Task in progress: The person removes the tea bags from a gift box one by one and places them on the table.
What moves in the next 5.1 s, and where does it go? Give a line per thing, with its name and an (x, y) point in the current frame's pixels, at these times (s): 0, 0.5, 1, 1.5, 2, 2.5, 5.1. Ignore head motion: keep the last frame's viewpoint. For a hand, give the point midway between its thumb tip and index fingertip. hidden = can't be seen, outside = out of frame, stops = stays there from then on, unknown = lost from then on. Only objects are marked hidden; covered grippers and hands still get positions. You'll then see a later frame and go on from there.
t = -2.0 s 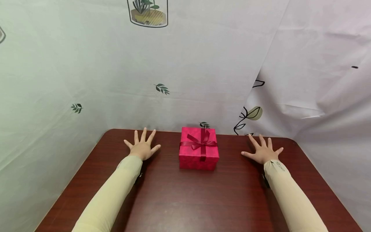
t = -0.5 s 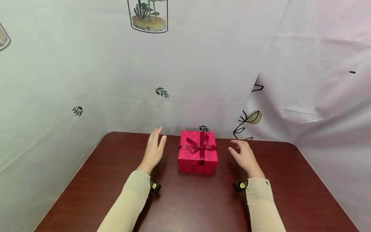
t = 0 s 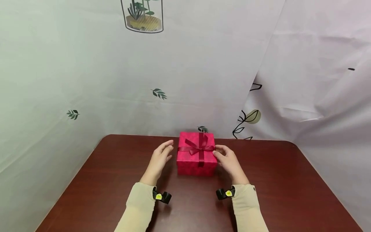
red gift box lid with ribbon bow: (197, 148) (197, 148) (197, 148) (198, 147) (198, 144) (201, 137) (240, 156)
left hand: (170, 145) (176, 151) (175, 152) (175, 151) (176, 149) (177, 144) (226, 161)
right hand: (213, 150) (213, 149) (214, 150) (214, 150) (216, 148) (220, 142) (256, 157)

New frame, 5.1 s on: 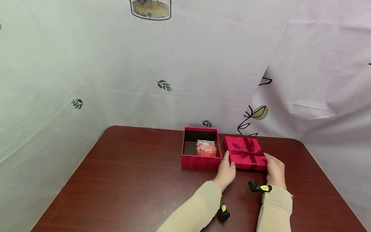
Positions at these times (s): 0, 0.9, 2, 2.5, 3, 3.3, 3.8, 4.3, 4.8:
left hand: (231, 157) (232, 155) (210, 134) (199, 136) (201, 143) (201, 147) (201, 150) (201, 142) (196, 135)
right hand: (261, 155) (264, 153) (236, 136) (216, 138) (213, 140) stops

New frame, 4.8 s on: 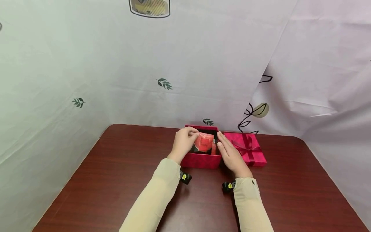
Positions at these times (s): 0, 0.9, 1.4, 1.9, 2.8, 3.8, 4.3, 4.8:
red and black tea bag: (203, 143) (172, 139) (166, 148) (172, 151) stops
left hand: (196, 133) (160, 128) (156, 137) (160, 142) (161, 144) (168, 139) (180, 138) (196, 138)

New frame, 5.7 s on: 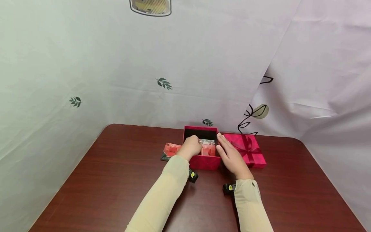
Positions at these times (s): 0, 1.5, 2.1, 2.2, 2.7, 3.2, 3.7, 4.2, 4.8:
red and black tea bag: (208, 151) (209, 149) (205, 144) (202, 142) (177, 139) (163, 143) (156, 147) (152, 149) (153, 151)
left hand: (198, 147) (201, 142) (196, 135) (193, 133) (165, 132) (150, 136) (143, 139) (141, 140) (142, 145)

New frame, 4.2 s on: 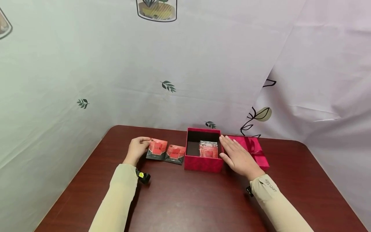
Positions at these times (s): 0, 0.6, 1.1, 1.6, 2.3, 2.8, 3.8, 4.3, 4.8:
left hand: (146, 141) (146, 146) (147, 143) (164, 137) (195, 141) (203, 144) (204, 148) (205, 146) (206, 146)

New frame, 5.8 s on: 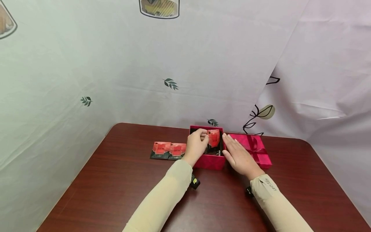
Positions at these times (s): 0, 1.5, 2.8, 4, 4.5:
red and black tea bag: (213, 141) (168, 135) (144, 147) (149, 148) (149, 148)
left hand: (206, 134) (154, 128) (130, 141) (134, 140) (148, 134)

